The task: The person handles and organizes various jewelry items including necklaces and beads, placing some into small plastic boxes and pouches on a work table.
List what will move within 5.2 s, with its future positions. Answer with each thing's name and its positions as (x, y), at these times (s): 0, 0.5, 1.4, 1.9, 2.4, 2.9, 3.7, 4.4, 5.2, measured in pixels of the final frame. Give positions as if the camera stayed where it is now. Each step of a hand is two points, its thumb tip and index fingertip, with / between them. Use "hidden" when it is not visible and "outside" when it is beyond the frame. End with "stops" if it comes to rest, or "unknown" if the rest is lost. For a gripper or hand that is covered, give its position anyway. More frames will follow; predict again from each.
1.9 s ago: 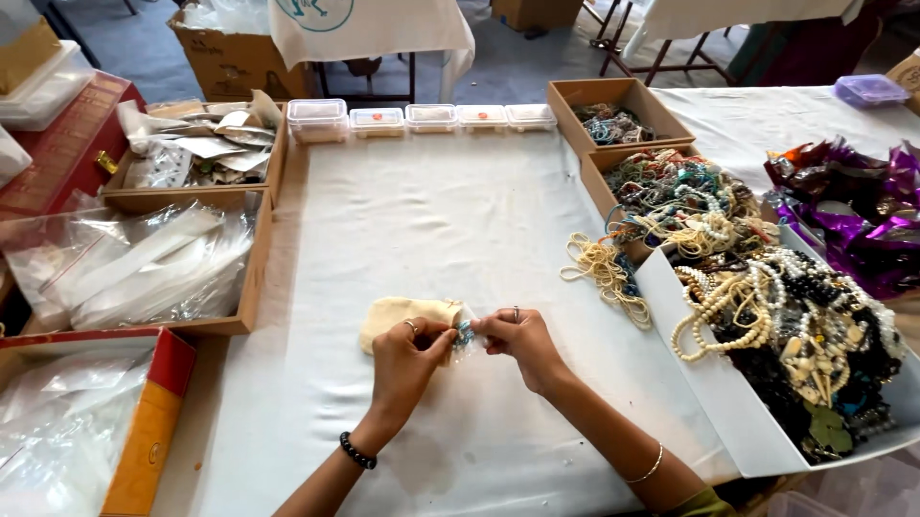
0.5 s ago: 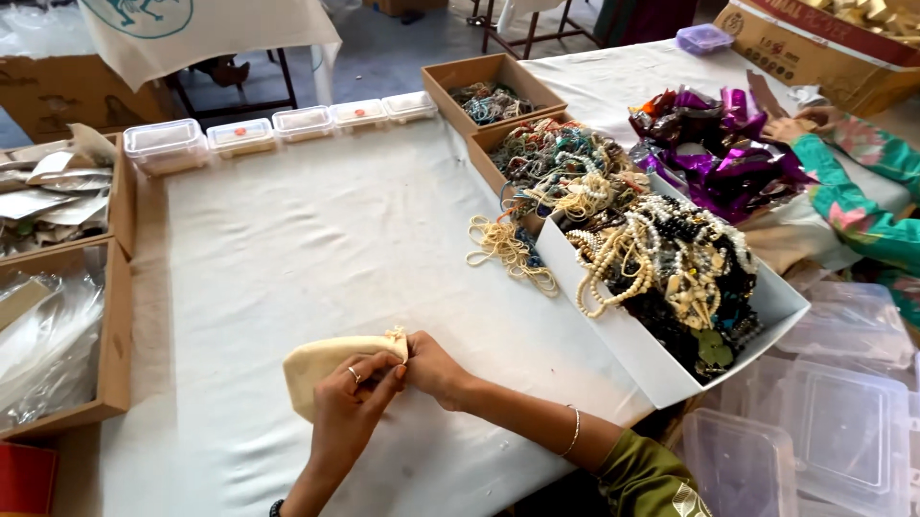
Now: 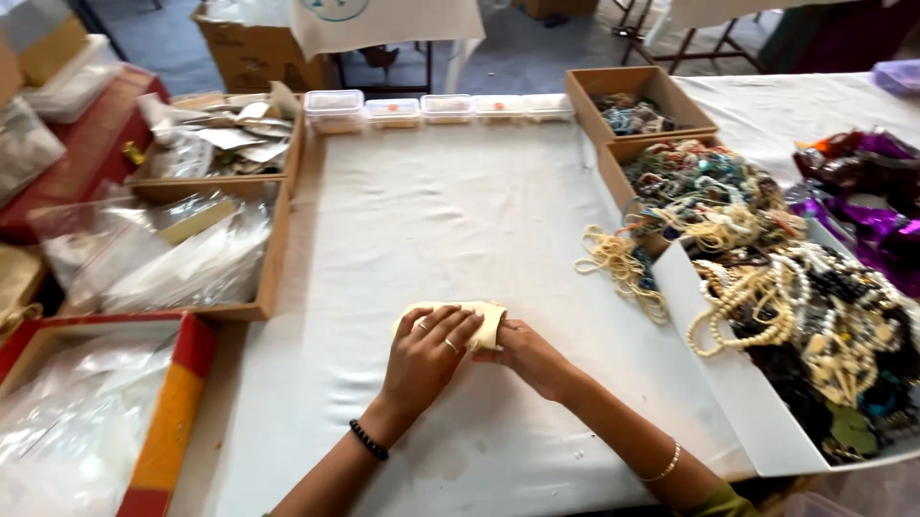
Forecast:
cream drawstring pouch: (457, 320) (688, 280) (458, 288) (457, 299) (458, 294) (456, 295) (455, 288) (453, 297) (477, 318)
left hand: (468, 340)/(480, 314) (418, 299)/(464, 290) (433, 304)/(447, 282) (427, 337)/(426, 319) (432, 324)/(427, 322) (439, 324)/(443, 316) (454, 331)/(457, 322) (461, 342)/(451, 320) (475, 349)/(465, 309)
right hand: (483, 327)/(464, 320) (542, 306)/(530, 299) (502, 317)/(494, 311) (508, 325)/(506, 304) (506, 313)/(505, 305) (506, 327)/(490, 320) (496, 320)/(484, 317) (492, 329)/(478, 314) (495, 309)/(494, 308)

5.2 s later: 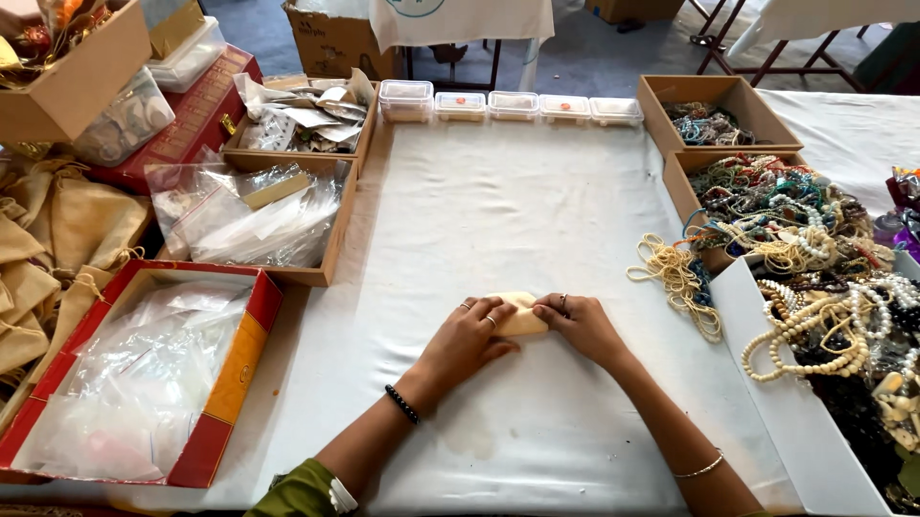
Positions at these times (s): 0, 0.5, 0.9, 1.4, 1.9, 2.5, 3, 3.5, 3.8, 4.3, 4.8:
cream drawstring pouch: (519, 314) (521, 309) (509, 312) (525, 304) (521, 302) (528, 327) (542, 327) (531, 344) (531, 341) (534, 335) (527, 333)
small clear plastic box with lid: hidden hidden hidden hidden outside (530, 342) (536, 345) (533, 360) (532, 347) (530, 328) (528, 330)
left hand: (514, 344)/(508, 305) (507, 328)/(523, 308) (489, 310)/(497, 283) (16, 357)/outside outside (540, 393)/(544, 386) (517, 329)/(538, 327) (493, 369)/(515, 350) (491, 380)/(519, 349) (512, 340)/(485, 277) (499, 328)/(464, 271)
right hand: (537, 308)/(536, 307) (535, 292)/(549, 295) (526, 322)/(525, 302) (540, 298)/(544, 302) (538, 298)/(546, 296) (550, 314)/(548, 319) (545, 341)/(542, 330) (546, 328)/(561, 332) (548, 324)/(575, 323) (573, 295)/(557, 308) (545, 318)/(552, 312)

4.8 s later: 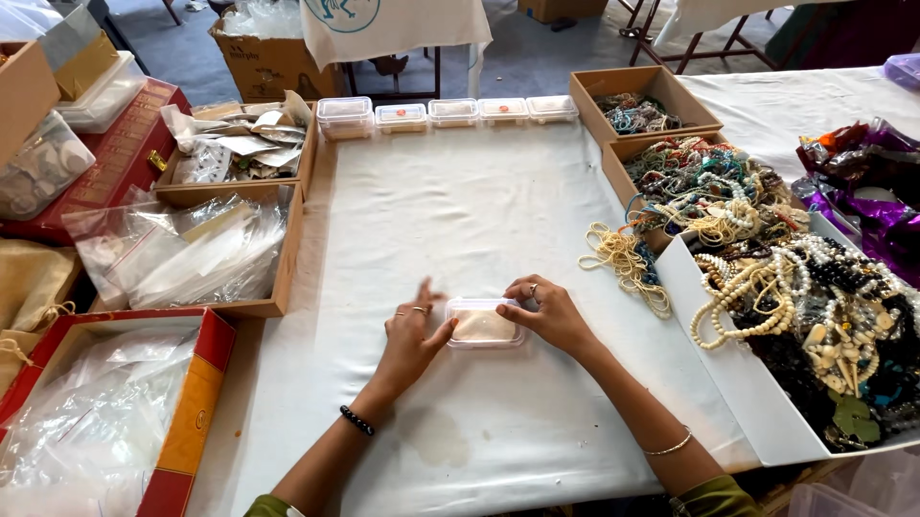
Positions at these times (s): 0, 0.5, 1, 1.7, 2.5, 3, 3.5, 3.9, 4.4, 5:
cream drawstring pouch: (484, 325) (484, 326) (485, 328) (487, 327) (479, 323) (478, 322) (435, 233) (411, 124) (399, 98) hidden
small clear plastic box with lid: (484, 322) (485, 323) (485, 325) (487, 324) (479, 323) (477, 321) (434, 233) (409, 123) (396, 95) (399, 99)
left hand: (456, 323)/(416, 271) (453, 320)/(454, 297) (450, 323)/(452, 299) (463, 324)/(452, 298) (426, 318)/(413, 285) (477, 358)/(469, 307) (414, 346)/(410, 316) (412, 348)/(409, 319) (428, 335)/(424, 321) (431, 336)/(427, 325)
right hand: (499, 307)/(507, 301) (497, 311)/(509, 302) (496, 310)/(508, 302) (500, 309)/(501, 302) (521, 285)/(518, 294) (531, 309)/(499, 297) (467, 224)/(460, 215) (433, 131)/(435, 121) (422, 98)/(421, 90) (451, 117)/(443, 95)

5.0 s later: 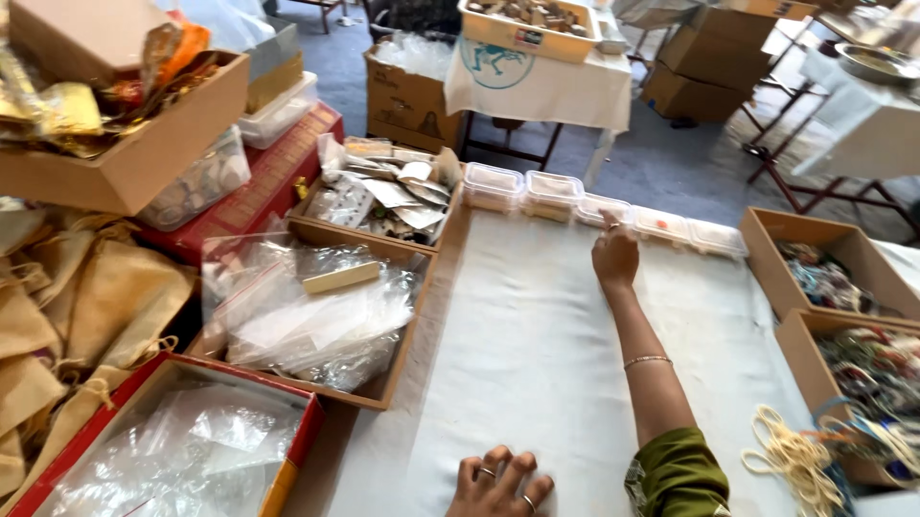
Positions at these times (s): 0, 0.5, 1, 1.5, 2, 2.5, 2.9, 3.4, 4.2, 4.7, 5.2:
bunch of cream bead strands: (788, 448) (788, 448) outside (585, 487) (606, 513) outside (749, 486) outside stops
dark blue bead necklace: outside outside outside outside outside (820, 501) (823, 482) outside outside outside outside
left hand: (541, 498)/(541, 483) outside/(554, 501) outside/(591, 487) (512, 432)/(519, 426) (532, 456)/(528, 430) outside/(618, 502) outside/(783, 516) (599, 516)/(579, 449) (610, 510)/(616, 505) (566, 461)/(584, 469) (568, 473)/(590, 473)
right hand: (608, 233)/(605, 209) (725, 391)/(735, 372) (655, 476)/(648, 462) (657, 467)/(650, 452) outside/(640, 512) (775, 480)/(770, 481) (790, 451)/(795, 438) (633, 473)/(626, 460) (648, 480)/(647, 466) (660, 492)/(647, 495) (648, 499)/(616, 470)

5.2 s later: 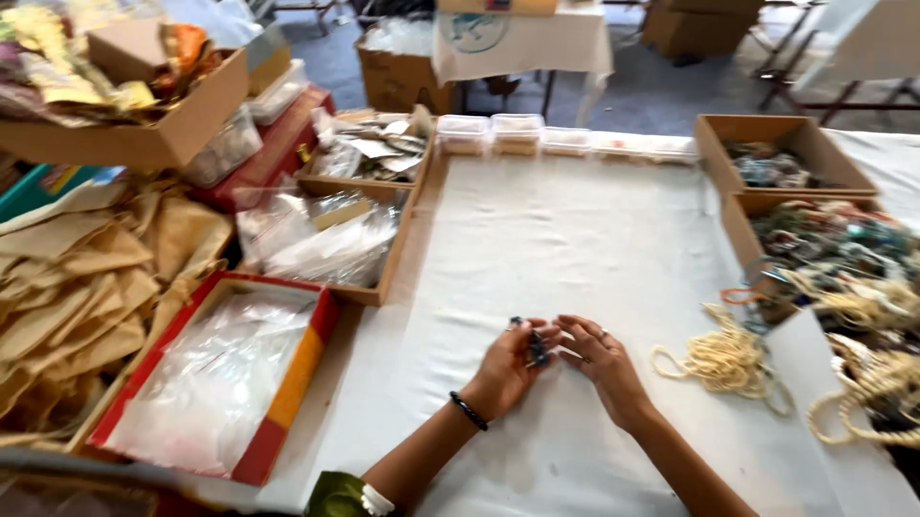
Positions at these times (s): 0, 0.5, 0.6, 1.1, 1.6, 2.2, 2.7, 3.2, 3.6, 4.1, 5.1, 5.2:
dark blue bead necklace: (533, 343) (546, 349) (550, 348) (554, 350) (559, 375) (567, 377) (575, 367) (583, 357) (632, 348) (618, 348) (598, 380) (599, 379)
small clear plastic bag: hidden hidden hidden hidden hidden hidden hidden hidden hidden (194, 357) (385, 339) (456, 372)
left hand: (522, 323)/(542, 324) (555, 358)/(559, 358) (559, 357)/(562, 356) (541, 329)/(552, 335) (550, 348)/(565, 365) (562, 356)/(574, 372) (563, 373)/(553, 381) (512, 311)/(526, 334) (366, 332)/(356, 329) (200, 374)/(204, 356) (354, 333)/(357, 321) (454, 340)/(452, 333)
right hand: (581, 328)/(562, 319) (564, 363)/(555, 344) (566, 360)/(558, 347) (575, 353)/(579, 323) (576, 367)/(569, 342) (588, 353)/(578, 327) (579, 356)/(552, 363) (604, 336)/(571, 317) (625, 315)/(611, 316) (616, 324)/(608, 311) (587, 339)/(564, 343) (577, 375)/(551, 358)

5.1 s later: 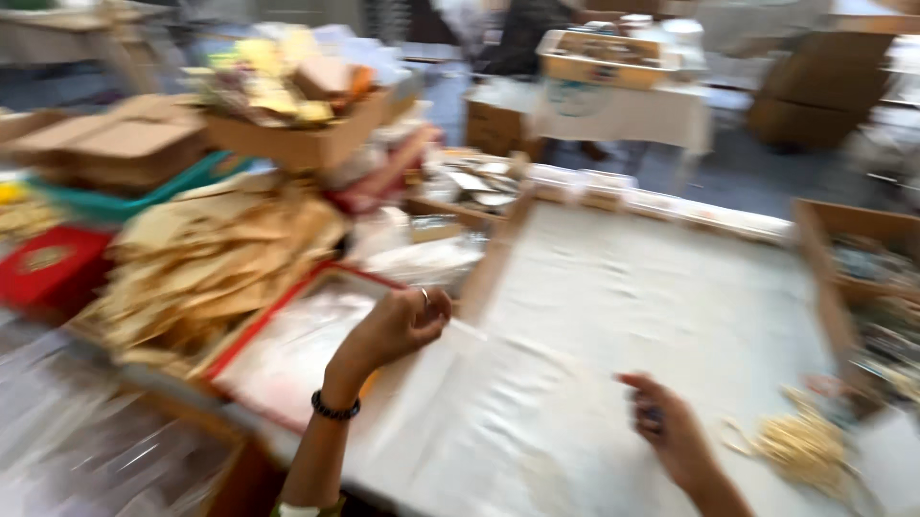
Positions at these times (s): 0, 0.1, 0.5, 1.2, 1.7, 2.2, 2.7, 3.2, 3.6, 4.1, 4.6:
dark blue bead necklace: (651, 418) (652, 417) (655, 415) (641, 419) (638, 418) (643, 414) (655, 411) (647, 414) (643, 412) (653, 410) (650, 395)
small clear plastic bag: (463, 333) (522, 373) (617, 415) (610, 410) (607, 411) (609, 413) (624, 410) (629, 419) (628, 421) (615, 404) (618, 405)
left hand: (439, 323)/(442, 313) (524, 344)/(523, 339) (616, 403)/(608, 394) (616, 398)/(604, 399) (607, 395)/(607, 393) (610, 406)/(607, 401) (602, 381)/(598, 360) (626, 457)/(644, 397) (626, 455)/(639, 403) (620, 428)/(619, 393) (635, 441)/(628, 394)
right hand: (645, 380)/(621, 381) (631, 408)/(607, 389) (627, 407)/(626, 406) (614, 404)/(628, 414) (610, 409)/(624, 413) (614, 406)/(623, 402) (615, 404)/(631, 417) (616, 408)/(625, 409) (617, 416)/(631, 417) (625, 404)/(630, 408) (667, 379)/(655, 353)

